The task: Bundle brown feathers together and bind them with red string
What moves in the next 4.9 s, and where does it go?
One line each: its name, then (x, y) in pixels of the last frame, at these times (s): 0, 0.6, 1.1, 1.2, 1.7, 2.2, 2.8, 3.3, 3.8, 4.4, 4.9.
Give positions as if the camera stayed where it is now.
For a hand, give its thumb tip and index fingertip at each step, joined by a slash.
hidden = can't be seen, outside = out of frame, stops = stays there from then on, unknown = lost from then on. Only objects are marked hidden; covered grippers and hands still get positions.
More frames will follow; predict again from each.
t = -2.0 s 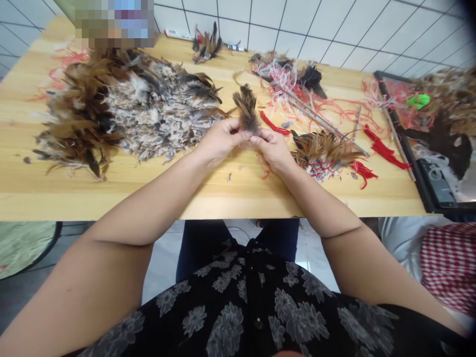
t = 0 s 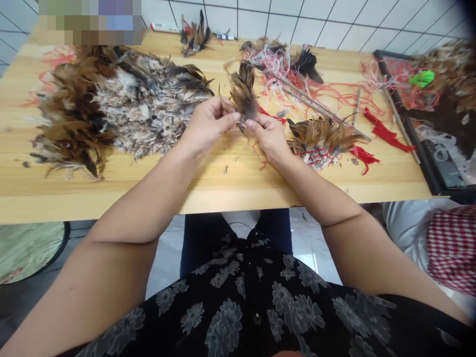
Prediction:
bunch of brown feathers: (245, 95) (254, 97) (261, 92) (262, 92) (263, 89) (253, 95) (250, 99) (260, 96) (258, 96) (255, 96) (252, 100)
left hand: (248, 112)/(229, 112) (243, 103)/(223, 110) (231, 121)/(225, 115) (236, 121)/(226, 116) (244, 132)/(233, 130) (226, 125)/(232, 127) (235, 117)/(227, 120) (233, 108)/(225, 107) (257, 135)/(255, 143) (253, 126)/(241, 127) (250, 124)/(235, 124)
right hand: (234, 114)/(245, 128) (234, 110)/(245, 128) (236, 108)/(247, 122) (238, 106)/(247, 122) (245, 103)/(250, 119) (245, 117)/(249, 127) (233, 119)/(242, 130) (245, 112)/(258, 122) unknown

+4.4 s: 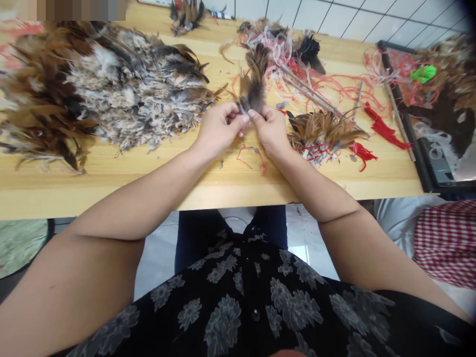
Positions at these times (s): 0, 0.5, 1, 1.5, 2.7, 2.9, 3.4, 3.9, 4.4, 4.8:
bunch of brown feathers: (254, 84) (250, 89) (242, 89) (216, 79) (254, 77) (259, 75) (254, 78) (255, 78) (259, 77) (255, 79)
thin light brown feather: hidden hidden hidden hidden hidden hidden hidden (221, 85) (230, 117) (231, 118)
left hand: (251, 117)/(239, 119) (248, 115)/(232, 115) (253, 121)/(235, 121) (243, 99)/(227, 103) (218, 92)/(206, 93) (205, 86)/(187, 89) (223, 112)/(211, 101) (217, 83)/(206, 87) (220, 109)/(221, 107) (237, 92)/(222, 94)
right hand: (237, 103)/(244, 117) (228, 108)/(240, 123) (219, 118)/(233, 131) (232, 108)/(237, 123) (241, 102)/(247, 117) (249, 94)/(247, 113) (242, 99)/(247, 114) (242, 98)/(246, 115) (247, 94)/(246, 113) (240, 96)/(245, 116)

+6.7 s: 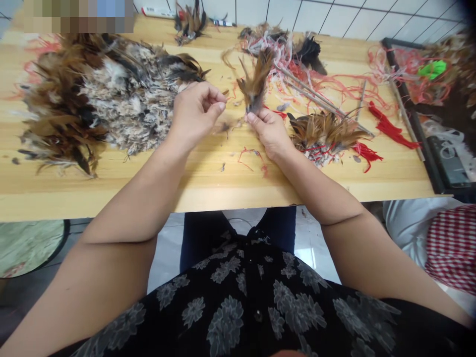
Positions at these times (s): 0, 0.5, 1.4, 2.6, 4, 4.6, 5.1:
bunch of brown feathers: (254, 85) (252, 87) (247, 91) (216, 82) (222, 81) (245, 89) (251, 85)
left hand: (234, 106)/(222, 108) (221, 132)/(212, 131) (247, 113)/(231, 114) (237, 98)/(219, 111) (240, 105)/(224, 115) (238, 111)/(228, 115) (223, 128)/(224, 129)

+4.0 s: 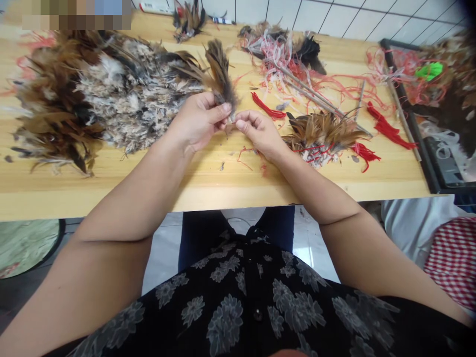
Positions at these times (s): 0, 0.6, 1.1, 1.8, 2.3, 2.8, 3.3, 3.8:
bunch of brown feathers: (221, 79) (244, 87) (250, 83) (243, 89) (242, 88) (244, 86) (250, 87) (245, 89)
left hand: (239, 103)/(224, 114) (237, 110)/(227, 113) (222, 126)/(223, 128) (243, 121)/(231, 119) (235, 119)/(230, 121) (237, 109)/(233, 120) (243, 112)/(236, 120) (240, 114)/(231, 122)
right hand: (226, 118)/(232, 126) (228, 114)/(238, 124) (235, 106)/(241, 121) (230, 113)/(238, 126) (228, 116)/(238, 128) (226, 111)/(238, 128) (227, 104)/(238, 123) (219, 112)/(238, 127)

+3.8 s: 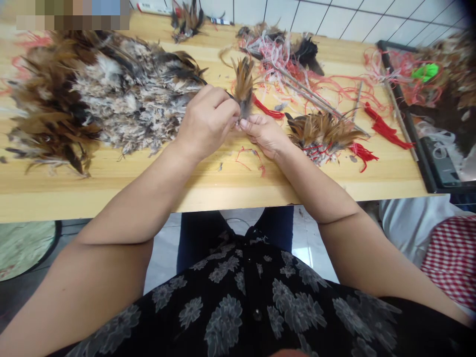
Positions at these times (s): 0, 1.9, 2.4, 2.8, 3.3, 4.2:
bunch of brown feathers: (243, 89) (230, 88) (259, 75) (263, 75) (241, 85) (238, 92)
left hand: (238, 114)/(229, 122) (241, 119)/(233, 124) (239, 121)/(225, 120) (237, 115)/(221, 118) (246, 106)/(225, 111) (250, 118)/(236, 120)
right hand: (217, 112)/(237, 127) (215, 123)/(237, 128) (240, 92)/(252, 117) (245, 94)/(251, 115) (229, 108)/(239, 125) (231, 119)/(236, 133)

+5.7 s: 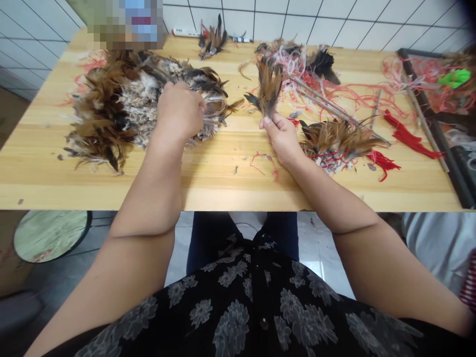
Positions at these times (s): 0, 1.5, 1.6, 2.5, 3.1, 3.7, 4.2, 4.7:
bunch of brown feathers: (269, 89) (258, 97) (261, 97) (239, 91) (242, 96) (253, 101) (288, 72) (314, 56)
left hand: (213, 112)/(205, 115) (255, 129)/(244, 124) unknown
right hand: (258, 110)/(261, 129) (244, 121)/(258, 135) (243, 122)/(256, 134) (243, 127)/(244, 137) (239, 124)/(246, 135) (237, 126)/(247, 135) (272, 94)/(269, 112) (295, 83)/(292, 95)

